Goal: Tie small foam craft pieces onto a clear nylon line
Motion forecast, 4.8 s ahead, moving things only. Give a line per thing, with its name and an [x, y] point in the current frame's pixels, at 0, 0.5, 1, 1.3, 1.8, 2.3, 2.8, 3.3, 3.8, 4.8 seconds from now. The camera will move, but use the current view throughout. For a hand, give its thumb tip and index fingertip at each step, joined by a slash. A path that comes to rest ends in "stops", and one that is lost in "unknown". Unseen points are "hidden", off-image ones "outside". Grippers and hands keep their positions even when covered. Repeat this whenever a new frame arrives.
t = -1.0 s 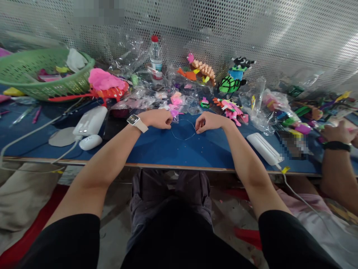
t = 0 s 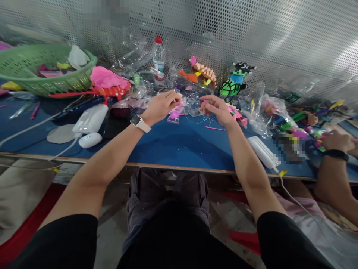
thin wire loop: [197, 112] [198, 130] [194, 129] [195, 130] [196, 131] [199, 129] [199, 132] stops
left hand: [177, 102]/[178, 104] [185, 114]/[184, 116] [185, 111]/[184, 113] [187, 113]/[185, 115] [186, 114]/[184, 115] [187, 115]/[186, 116] [189, 120]/[188, 122] stops
right hand: [205, 104]/[197, 102] [196, 115]/[190, 119] [185, 117]/[184, 116] [186, 117]/[184, 119] [187, 117]/[184, 119] [191, 115]/[191, 110] [213, 104]/[215, 98] [216, 103]/[218, 100] [213, 102]/[215, 98] [195, 109]/[202, 103]

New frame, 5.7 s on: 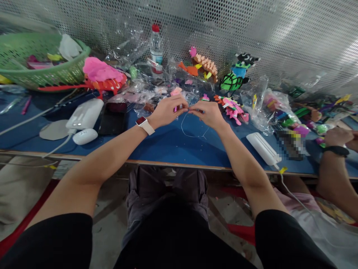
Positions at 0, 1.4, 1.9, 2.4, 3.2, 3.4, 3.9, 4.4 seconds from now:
thin wire loop: [194, 124] [191, 122] [190, 122] [190, 118] [188, 109] [189, 109] [188, 106] [190, 121]
left hand: [187, 109]/[185, 111] [186, 107]/[185, 109] [185, 106]/[183, 109] [181, 105]/[180, 108] [174, 97]/[171, 104] [177, 101]/[170, 109] [171, 99]/[164, 106] [176, 116]/[169, 117]
right hand: [186, 112]/[187, 115] [188, 103]/[190, 109] [187, 103]/[188, 109] [188, 102]/[187, 104] [196, 99]/[194, 103] [198, 94]/[195, 99] [204, 90]/[203, 87] [210, 98]/[209, 94]

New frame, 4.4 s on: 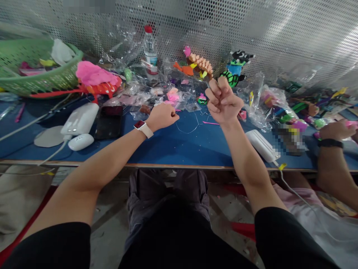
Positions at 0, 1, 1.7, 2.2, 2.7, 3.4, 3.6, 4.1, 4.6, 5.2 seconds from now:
thin wire loop: [187, 122] [187, 122] [181, 103] [177, 118] [182, 117] [187, 117] stops
left hand: [173, 117]/[166, 118] [173, 117]/[167, 119] [166, 98]/[162, 106] [184, 107]/[186, 106] [180, 102]/[182, 102] [183, 100]/[184, 105] [183, 99]/[182, 100] [183, 98]/[183, 98] [183, 99]/[186, 100] [185, 102]/[187, 102]
right hand: [206, 98]/[205, 93] [194, 100]/[201, 93] [197, 98]/[195, 97] [186, 106]/[187, 108] [184, 101]/[183, 104] [187, 98]/[187, 105] [183, 99]/[186, 106] [182, 100]/[183, 106] [182, 100]/[183, 105] [183, 101]/[186, 108]

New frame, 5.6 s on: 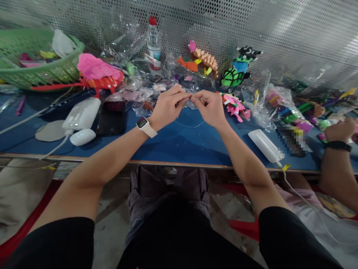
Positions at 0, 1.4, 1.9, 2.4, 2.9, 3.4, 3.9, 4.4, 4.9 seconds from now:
thin wire loop: [190, 114] [189, 115] [189, 115] [186, 118] [186, 117] [188, 77] [189, 79] [188, 77] [194, 73]
left hand: [188, 98]/[192, 100] [187, 100]/[188, 104] [190, 99]/[188, 104] [189, 99]/[185, 107] [189, 101]/[186, 106] [179, 76]/[180, 91] [179, 82]/[174, 95] [175, 81]/[173, 91] [175, 79]/[175, 79]
right hand: [187, 97]/[191, 103] [188, 98]/[191, 101] [188, 98]/[192, 101] [188, 95]/[191, 105] [185, 100]/[192, 106] [200, 85]/[198, 93] [198, 80]/[195, 97] [203, 79]/[198, 87] [207, 79]/[202, 80]

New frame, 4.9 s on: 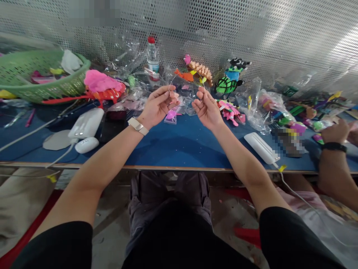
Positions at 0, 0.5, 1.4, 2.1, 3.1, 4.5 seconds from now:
thin wire loop: [189, 84] [192, 86] [187, 81] [186, 83] [187, 84] [187, 98]
left hand: [173, 90]/[172, 90] [175, 90]/[172, 97] [170, 85]/[166, 91] [174, 92]/[169, 92] [173, 86]/[169, 98] [177, 93]/[178, 108]
right hand: [201, 89]/[197, 89] [203, 89]/[198, 95] [197, 94]/[194, 91] [196, 97]/[197, 95] [201, 95]/[199, 96] [193, 98]/[193, 99]

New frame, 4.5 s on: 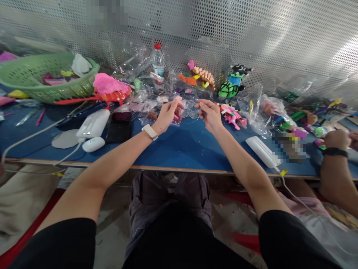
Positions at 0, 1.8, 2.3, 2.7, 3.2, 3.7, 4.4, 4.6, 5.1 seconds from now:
thin wire loop: [190, 101] [184, 134] [183, 135] [182, 135] [182, 135] [197, 99] [206, 91] [207, 93] [201, 100]
straight wire piece: hidden hidden hidden hidden hidden [186, 83] [192, 105] [195, 105] [192, 119]
right hand: [197, 102]/[196, 102] [185, 122]/[187, 122] [185, 125]/[186, 124] [185, 125]/[186, 124] [185, 125]/[186, 124] [197, 101]/[195, 103] [199, 98]/[201, 99] [199, 100]/[199, 100] [195, 102]/[199, 106]

